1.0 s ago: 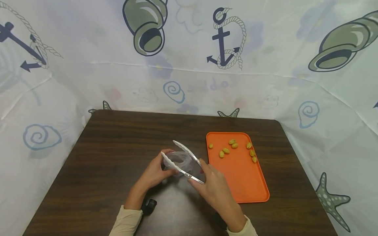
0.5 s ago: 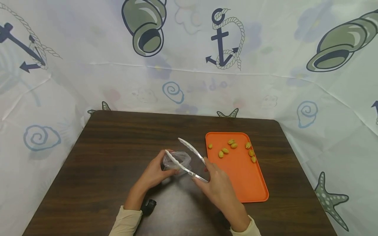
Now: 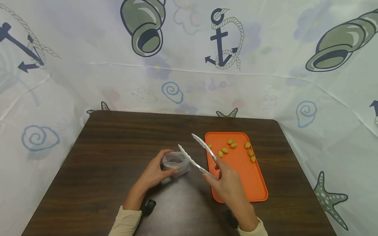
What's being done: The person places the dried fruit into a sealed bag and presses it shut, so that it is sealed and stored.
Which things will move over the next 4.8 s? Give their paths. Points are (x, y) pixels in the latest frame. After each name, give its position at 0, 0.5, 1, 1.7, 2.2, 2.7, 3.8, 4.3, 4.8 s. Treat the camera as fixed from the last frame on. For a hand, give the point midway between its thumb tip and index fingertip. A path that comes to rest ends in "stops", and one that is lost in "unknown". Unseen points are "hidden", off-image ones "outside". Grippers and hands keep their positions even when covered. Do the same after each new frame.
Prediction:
metal tongs: (201, 157) (213, 154) (222, 154) (228, 160) (228, 163) (228, 164) (230, 165) (230, 163) (234, 160)
yellow-green dried fruit: (220, 154) (220, 154) (220, 154) (220, 154) (220, 154) (220, 154) (223, 154) (224, 152) (227, 148)
right hand: (204, 168) (215, 163) (223, 164) (228, 169) (226, 175) (226, 175) (228, 174) (228, 173) (232, 169)

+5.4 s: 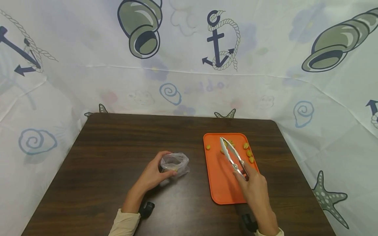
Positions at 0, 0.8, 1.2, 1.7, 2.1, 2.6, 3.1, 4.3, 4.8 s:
metal tongs: (233, 156) (226, 154) (221, 155) (213, 154) (207, 155) (198, 158) (192, 162) (184, 166) (187, 164)
yellow-green dried fruit: (225, 144) (218, 142) (212, 143) (204, 142) (198, 144) (189, 147) (182, 150) (176, 163) (176, 163)
right hand: (231, 167) (226, 167) (221, 169) (215, 167) (209, 170) (201, 169) (196, 170) (189, 175) (192, 173)

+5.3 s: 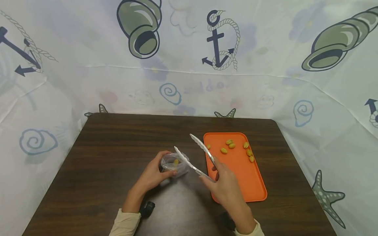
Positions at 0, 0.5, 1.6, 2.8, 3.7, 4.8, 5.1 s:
metal tongs: (198, 159) (207, 155) (223, 152) (229, 158) (231, 161) (232, 165) (232, 164)
right hand: (200, 169) (209, 170) (223, 164) (228, 167) (230, 170) (230, 174) (231, 173)

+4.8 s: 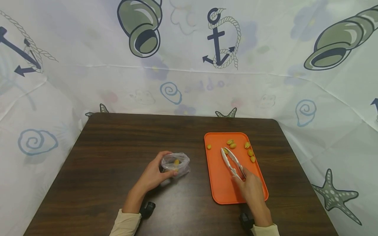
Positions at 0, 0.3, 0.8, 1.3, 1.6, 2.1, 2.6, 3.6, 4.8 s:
metal tongs: (233, 163) (233, 163) (234, 161) (235, 159) (233, 158) (232, 155) (227, 154) (212, 157) (190, 168)
yellow-green dried fruit: (226, 151) (226, 151) (226, 149) (227, 146) (225, 144) (224, 142) (219, 141) (203, 145) (179, 154)
right hand: (231, 173) (232, 171) (232, 171) (232, 169) (232, 168) (231, 168) (227, 167) (214, 171) (194, 176)

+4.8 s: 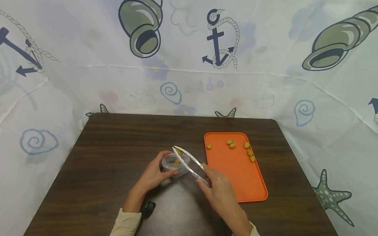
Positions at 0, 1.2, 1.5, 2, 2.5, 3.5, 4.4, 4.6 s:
metal tongs: (191, 165) (188, 164) (201, 159) (216, 155) (226, 154) (235, 154) (238, 155) (238, 156)
yellow-green dried fruit: (180, 152) (179, 163) (179, 163) (179, 163) hidden hidden hidden hidden
right hand: (194, 173) (194, 173) (204, 170) (217, 169) (226, 164) (234, 164) stops

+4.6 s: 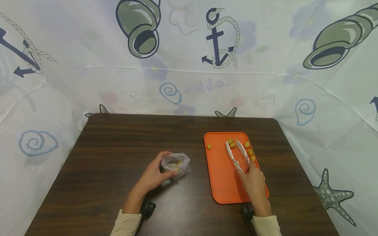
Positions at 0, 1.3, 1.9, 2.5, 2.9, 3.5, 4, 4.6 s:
metal tongs: (239, 156) (239, 158) (239, 153) (235, 151) (231, 151) (227, 150) (219, 152) (209, 156)
yellow-green dried fruit: (233, 145) (235, 148) (233, 142) (229, 140) (225, 140) (221, 140) (212, 141) (202, 145)
right hand: (237, 166) (238, 167) (235, 163) (232, 162) (229, 163) (225, 164) (219, 165) (210, 169)

